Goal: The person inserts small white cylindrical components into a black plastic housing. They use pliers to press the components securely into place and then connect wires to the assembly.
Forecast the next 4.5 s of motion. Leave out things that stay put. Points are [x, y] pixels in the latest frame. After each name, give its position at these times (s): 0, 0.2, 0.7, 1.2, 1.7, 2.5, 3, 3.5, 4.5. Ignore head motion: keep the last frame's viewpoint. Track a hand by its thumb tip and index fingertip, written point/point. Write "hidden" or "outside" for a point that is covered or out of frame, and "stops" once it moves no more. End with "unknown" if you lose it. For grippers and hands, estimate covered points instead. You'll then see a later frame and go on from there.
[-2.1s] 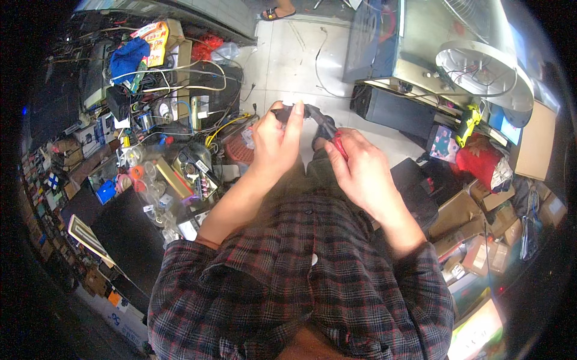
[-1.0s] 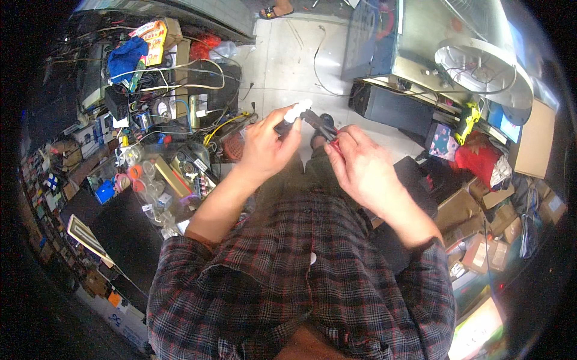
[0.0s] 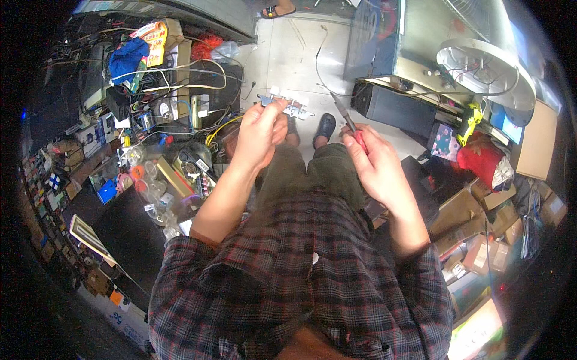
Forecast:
red-handled pliers: [351, 125] [349, 133] [335, 141] [334, 140] [334, 138] [350, 136] [395, 79] [411, 46] [410, 49]
black push-button switch housing: [286, 106] [295, 110] [309, 108] [314, 114] [317, 114] [318, 121] [305, 107] [314, 110] [308, 155]
left hand: [282, 102]/[289, 110] [282, 100]/[297, 108] [285, 101]/[307, 119] [293, 106]/[301, 127] [292, 108]/[308, 134] [297, 110]/[321, 124] [300, 100]/[308, 106] [311, 102]/[317, 107] [312, 147]/[321, 152]
right hand: [349, 141]/[352, 138] [344, 146]/[341, 144] [336, 157]/[326, 154] [331, 154]/[319, 152] [330, 153]/[321, 157] [340, 144]/[349, 152] [392, 86]/[398, 83] [402, 62]/[418, 58] [317, 158]/[310, 160]

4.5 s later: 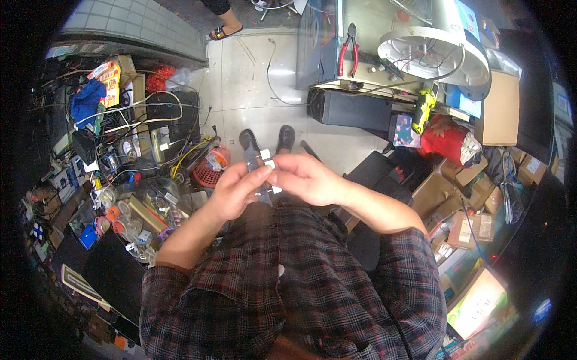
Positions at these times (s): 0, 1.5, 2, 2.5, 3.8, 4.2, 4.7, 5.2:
black push-button switch housing: [260, 175] [259, 171] [259, 181] [212, 164] [248, 142] [257, 142] [275, 138] [272, 129]
small white cylindrical button: hidden hidden hidden hidden [307, 138] [350, 109] [356, 119] [345, 125]
left hand: [262, 166]/[273, 169] [264, 182]/[263, 176] [264, 186]/[268, 189] [209, 154]/[226, 159] [240, 127]/[256, 145] [248, 127]/[263, 144] [268, 121]/[279, 145] [265, 110]/[283, 131]
right hand: [267, 177]/[263, 179] [269, 188]/[262, 180] [266, 199]/[248, 182] [305, 165]/[306, 181] [313, 122]/[306, 140] [357, 106]/[344, 98] [357, 114]/[347, 112] [351, 116]/[339, 113]

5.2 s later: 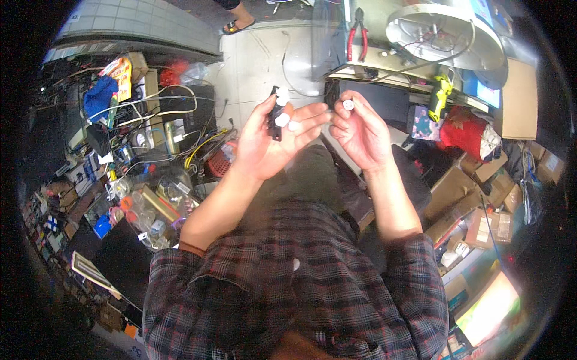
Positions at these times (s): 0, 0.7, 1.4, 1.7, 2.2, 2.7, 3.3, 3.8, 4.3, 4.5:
black push-button switch housing: [276, 113] [283, 110] [286, 118] [281, 119] [272, 110] [277, 116] [282, 124] [292, 122] [300, 117] [309, 118]
small white cylindrical button: [348, 104] [338, 108] [375, 64] [371, 56] [368, 55] [368, 55] [368, 55] [368, 55] [368, 55] hidden
small white cylindrical button: [295, 127] hidden hidden hidden [291, 118] [304, 121] [312, 117] [315, 113] [321, 115] [329, 116]
left hand: [269, 96]/[286, 115] [274, 93]/[298, 105] [280, 102]/[315, 105] [276, 98]/[315, 106] [267, 95]/[286, 107] [271, 99]/[306, 98] [272, 112]/[292, 118] [288, 120]/[300, 121] [292, 109]/[304, 108] [299, 110]/[314, 110]
right hand: [360, 100]/[346, 96] [350, 103]/[337, 101] [373, 64]/[379, 63] [368, 59]/[375, 53] [322, 123]/[326, 111] [301, 130]/[305, 114] [316, 119]/[307, 108] [323, 113]/[312, 106] [332, 114]/[321, 106] [338, 119]/[330, 110]

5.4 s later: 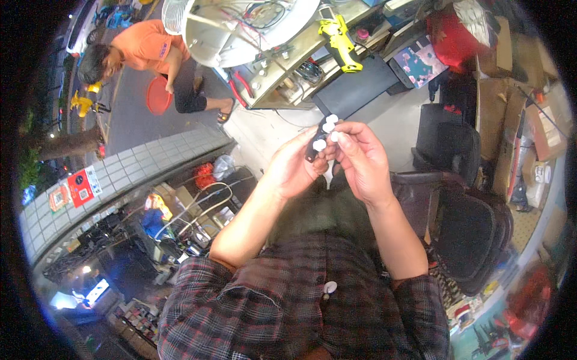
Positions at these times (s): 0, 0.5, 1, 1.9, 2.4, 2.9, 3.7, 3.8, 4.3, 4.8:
black push-button switch housing: [319, 138] [337, 125] [340, 131] [337, 137] [335, 137] [335, 139] [334, 134] [334, 135] [338, 142] [326, 147]
small white cylindrical button: [335, 136] [356, 126] [363, 137] [351, 139] [348, 139] [349, 140] [343, 142] [339, 141] [331, 143] [329, 141]
left hand: [309, 126]/[327, 132] [328, 107]/[349, 113] [336, 121]/[344, 108] [330, 126]/[338, 118] [330, 125]/[335, 117] [328, 125]/[333, 121] [327, 125]/[337, 118] [326, 126]/[338, 120] [325, 129]/[340, 135] [325, 134]/[331, 143]
right hand: [344, 138]/[337, 128] [368, 126]/[357, 116] [374, 138]/[367, 131] [360, 142]/[358, 133] [357, 142]/[357, 131] [357, 143]/[357, 133] [345, 148]/[349, 137] [342, 150]/[346, 138] [333, 153]/[335, 138] [335, 151]/[336, 137]

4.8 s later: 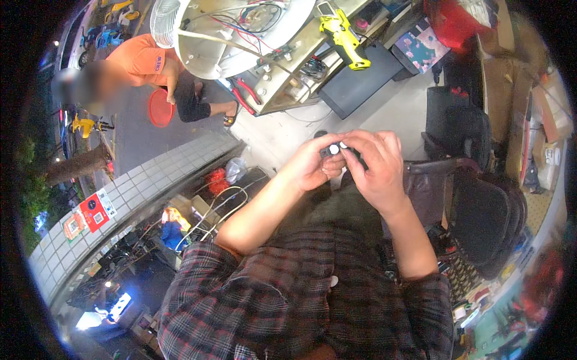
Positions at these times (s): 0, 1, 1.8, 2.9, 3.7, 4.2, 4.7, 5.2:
black push-button switch housing: [339, 148] [345, 124] [343, 120] [337, 124] [327, 123] [327, 126] stops
small white cylindrical button: [343, 145] [347, 130] [348, 129] [348, 132] [338, 130] hidden hidden hidden
left hand: [336, 135]/[344, 143] [322, 107]/[350, 111] [318, 101]/[348, 102] [344, 135]/[322, 90] [336, 137]/[321, 95] [330, 140]/[312, 94] [328, 141]/[309, 94] [329, 137]/[309, 97]
right hand: [350, 154]/[350, 141] [352, 141]/[355, 131] [351, 140]/[355, 131] [349, 145]/[352, 132] [341, 141]/[342, 128] [337, 138]/[334, 127] stops

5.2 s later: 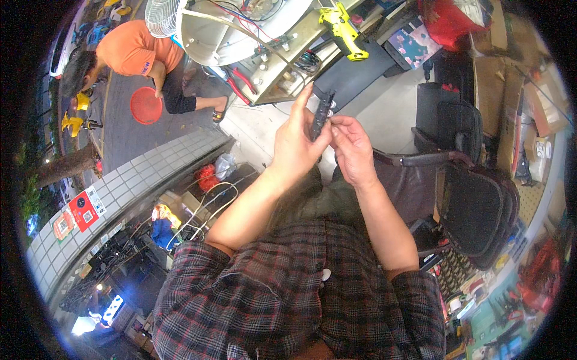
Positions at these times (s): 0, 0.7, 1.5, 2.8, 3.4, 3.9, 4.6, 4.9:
black push-button switch housing: [321, 115] [307, 109] [320, 113] [316, 114] [320, 119] [330, 109] [334, 106] [335, 102]
small white cylindrical button: hidden [327, 119] [331, 123] [324, 118] [321, 123] [329, 111] [328, 104] [329, 99]
left hand: [326, 127]/[308, 86] [303, 115]/[309, 104] [316, 125]/[316, 106] [306, 116]/[321, 111] [309, 119]/[322, 117] [317, 108]/[330, 114] [314, 104]/[332, 110] [316, 101]/[329, 101]
right hand: [333, 129]/[331, 119] [339, 122]/[332, 115] [343, 120]/[335, 122] [326, 126]/[328, 119] [324, 126]/[329, 124] [330, 116]/[332, 114] [340, 115]/[338, 106] [338, 110]/[338, 103]

